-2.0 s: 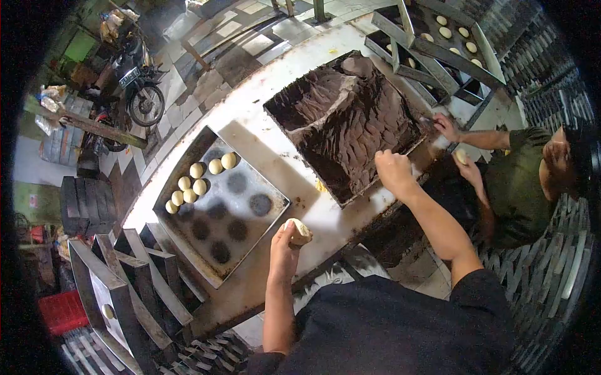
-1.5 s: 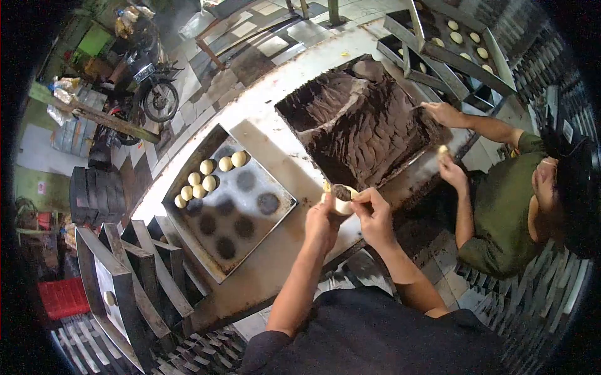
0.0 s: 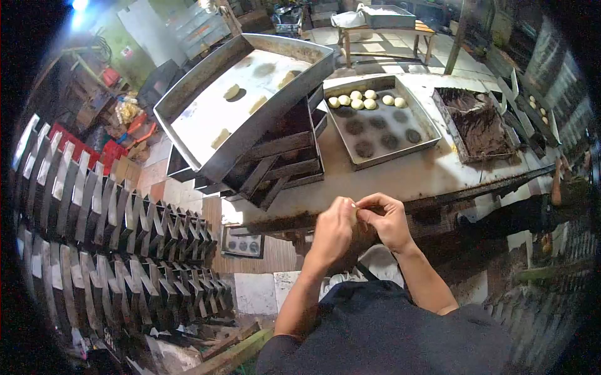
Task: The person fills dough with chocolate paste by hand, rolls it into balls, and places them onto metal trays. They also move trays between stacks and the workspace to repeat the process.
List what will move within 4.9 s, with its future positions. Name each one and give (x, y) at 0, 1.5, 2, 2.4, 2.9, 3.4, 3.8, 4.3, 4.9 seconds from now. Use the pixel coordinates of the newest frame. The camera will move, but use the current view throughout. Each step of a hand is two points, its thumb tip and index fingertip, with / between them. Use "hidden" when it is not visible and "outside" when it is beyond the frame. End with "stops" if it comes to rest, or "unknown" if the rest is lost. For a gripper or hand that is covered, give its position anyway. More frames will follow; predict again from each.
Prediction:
pale dough ball: (357, 212) (433, 183) (340, 54) (260, 69) stops
pale dough ball: (388, 99) (395, 117) (289, 229) (259, 237) (397, 186) (458, 144) (452, 152) (463, 136) (452, 147)
metal spoon: (480, 178) (480, 178) hidden hidden hidden (481, 167) (479, 147) (479, 154) hidden
left hand: (348, 201)/(352, 208) (398, 115)/(397, 118) (290, 225)/(296, 222) (261, 235)/(261, 229) (402, 185)/(406, 190) (461, 137)/(461, 139) (457, 144)/(456, 148) (460, 121)/(464, 128) (458, 134)/(456, 138)
right hand: (358, 217)/(355, 209) (433, 176)/(435, 171) (325, 49)/(318, 39) (224, 51)/(227, 43) (403, 179)/(405, 176) (487, 167)/(491, 163) (485, 148)/(485, 149) (488, 154)/(491, 153) (467, 148)/(465, 141)

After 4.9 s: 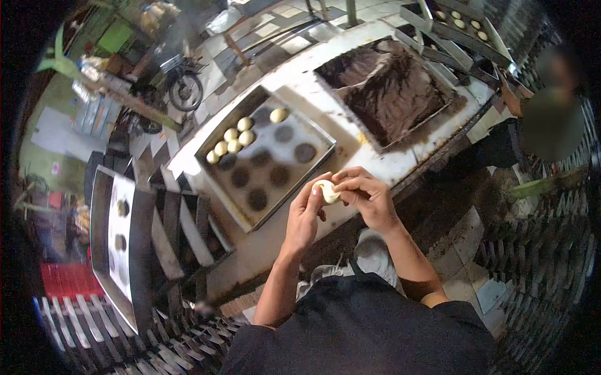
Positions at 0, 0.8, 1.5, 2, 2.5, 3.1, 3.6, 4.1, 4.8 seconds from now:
pale dough ball: (326, 191) (277, 265) (347, 189) (346, 199) (302, 190) (117, 270) stops
pale dough ball: (278, 115) (278, 115) (278, 115) (279, 117) (256, 282) (208, 317) (266, 260) (345, 147) (369, 130)
metal spoon: hidden hidden (407, 155) (407, 155) hidden hidden hidden (410, 146) (372, 147)
left hand: (319, 186)/(328, 177) (246, 287)/(252, 283) (285, 166)/(281, 154) (285, 123)/(281, 115) (252, 277)/(265, 272) (205, 319)/(206, 309) (270, 261)/(278, 259) (338, 142)/(346, 140) (359, 123)/(370, 126)
right hand: (342, 195)/(336, 185) (260, 282)/(257, 269) (333, 185)/(335, 178) (338, 189)/(337, 184) (269, 197)/(267, 194) (103, 301)/(93, 293) (266, 263)/(263, 250) (415, 147)/(417, 139) (383, 127)/(387, 126)

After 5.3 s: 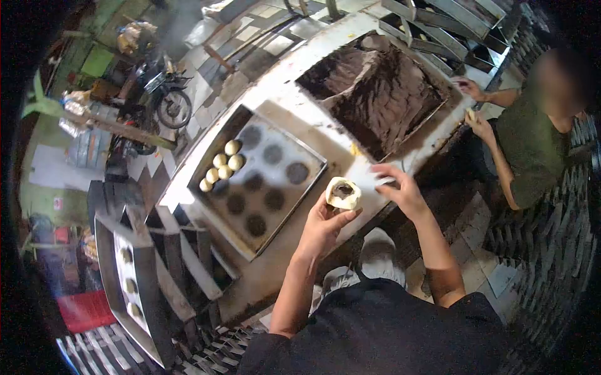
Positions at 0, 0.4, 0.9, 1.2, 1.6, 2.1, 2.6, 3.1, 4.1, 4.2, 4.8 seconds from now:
pale dough ball: (343, 194) (240, 328) (237, 343) (294, 298) (324, 229) (346, 210) (349, 206) (80, 266) (114, 245) stops
pale dough ball: (236, 161) (236, 161) (236, 161) (236, 161) (236, 161) (236, 161) (266, 274) (239, 331) (325, 231) (331, 214) (345, 163)
metal spoon: (380, 181) (403, 167) (403, 167) (403, 167) (403, 167) (403, 167) (403, 167) (403, 167) (403, 167) (403, 167) (402, 118)
left hand: (354, 212)/(346, 185) (234, 319)/(237, 305) (226, 336)/(233, 330) (281, 298)/(284, 293) (285, 207)/(279, 197) (241, 166)/(228, 157) (257, 281)/(271, 271) (235, 339)/(241, 333) (315, 229)/(327, 226) (324, 211)/(335, 209) (339, 157)/(345, 155)
right hand: (379, 191)/(374, 172) (254, 332)/(246, 330) (243, 349)/(233, 344) (294, 295)/(289, 289) (324, 234)/(319, 224) (340, 220)/(333, 214) (338, 202)/(341, 197) (81, 278)/(73, 271) (350, 200)/(351, 194) (383, 179)/(391, 171) (406, 118)/(406, 117)

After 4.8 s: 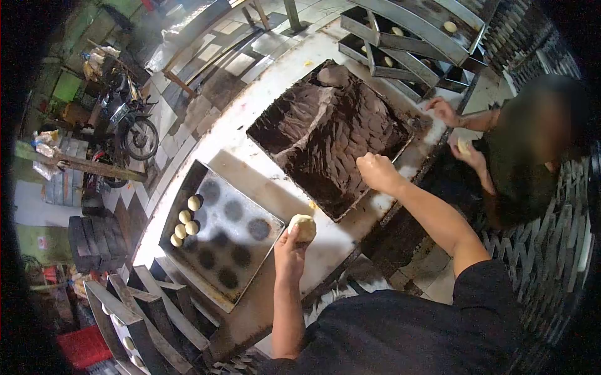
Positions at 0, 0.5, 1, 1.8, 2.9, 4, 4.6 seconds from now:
pale dough ball: (301, 228) (304, 212) (263, 345) (267, 363) (301, 256) (118, 333) (115, 329)
pale dough ball: (192, 227) (192, 227) (192, 227) (192, 227) (207, 240) outside (258, 323)
metal spoon: (362, 167) (362, 204) (371, 217) (371, 217) (371, 217) hidden hidden
left hand: (294, 226)/(301, 221) (283, 211)/(297, 204) (263, 356)/(262, 340) (253, 368)/(264, 365) (198, 242)/(208, 244) outside (261, 327)/(268, 323)
right hand: (366, 169)/(366, 167) (371, 212)/(375, 211) (276, 357)/(264, 348) (261, 371)/(256, 363) (290, 258)/(291, 253) (119, 356)/(117, 338) (253, 330)/(250, 320)

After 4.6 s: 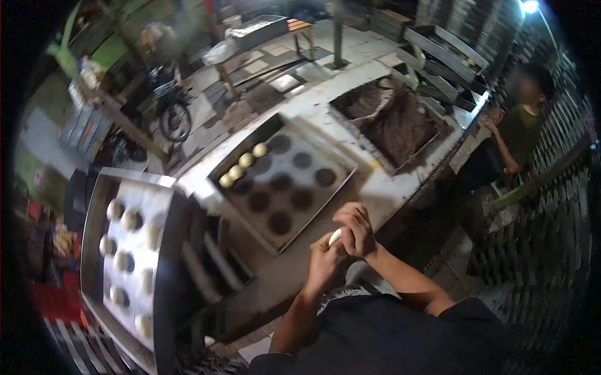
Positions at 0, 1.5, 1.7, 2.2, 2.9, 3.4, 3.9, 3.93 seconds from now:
pale dough ball: (336, 237) (389, 150) (393, 154) (297, 316) (311, 297) (352, 229) (355, 215) (354, 218)
metal spoon: hidden (409, 164) (411, 168) (411, 181) stops
left hand: (341, 240)/(347, 238) (377, 144)/(385, 147) (396, 155)/(392, 152) (283, 307)/(287, 296) (309, 296)/(312, 297) (351, 211)/(346, 198) (353, 204)/(352, 198) (349, 210)/(349, 203)
right hand: (341, 230)/(338, 220) (421, 161)/(423, 159) (421, 168)/(420, 163) (315, 321)/(311, 318) (312, 295)/(305, 287) (341, 239)/(335, 227) (339, 221)/(342, 221) (339, 223)/(342, 221)

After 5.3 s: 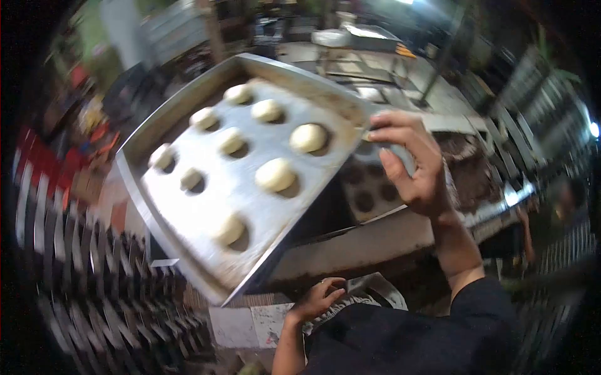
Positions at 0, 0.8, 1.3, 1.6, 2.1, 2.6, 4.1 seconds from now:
pale dough ball: hidden (375, 135) (453, 192) (470, 190) (479, 193) (435, 290) (430, 215)
metal spoon: hidden (465, 216) (468, 191) (471, 184) (469, 207) hidden (470, 210)
left hand: (343, 291)/(342, 280) (378, 133)/(372, 138) (449, 193)/(444, 191) (468, 193)/(467, 195) (474, 198)/(471, 194) (414, 275)/(413, 267) (363, 140)/(351, 135)
right hand: (389, 153)/(380, 137) (468, 219)/(473, 216) (474, 191)/(473, 191) (478, 188)/(479, 189) (476, 211)/(477, 205) (433, 292)/(434, 282) (420, 225)/(421, 218)

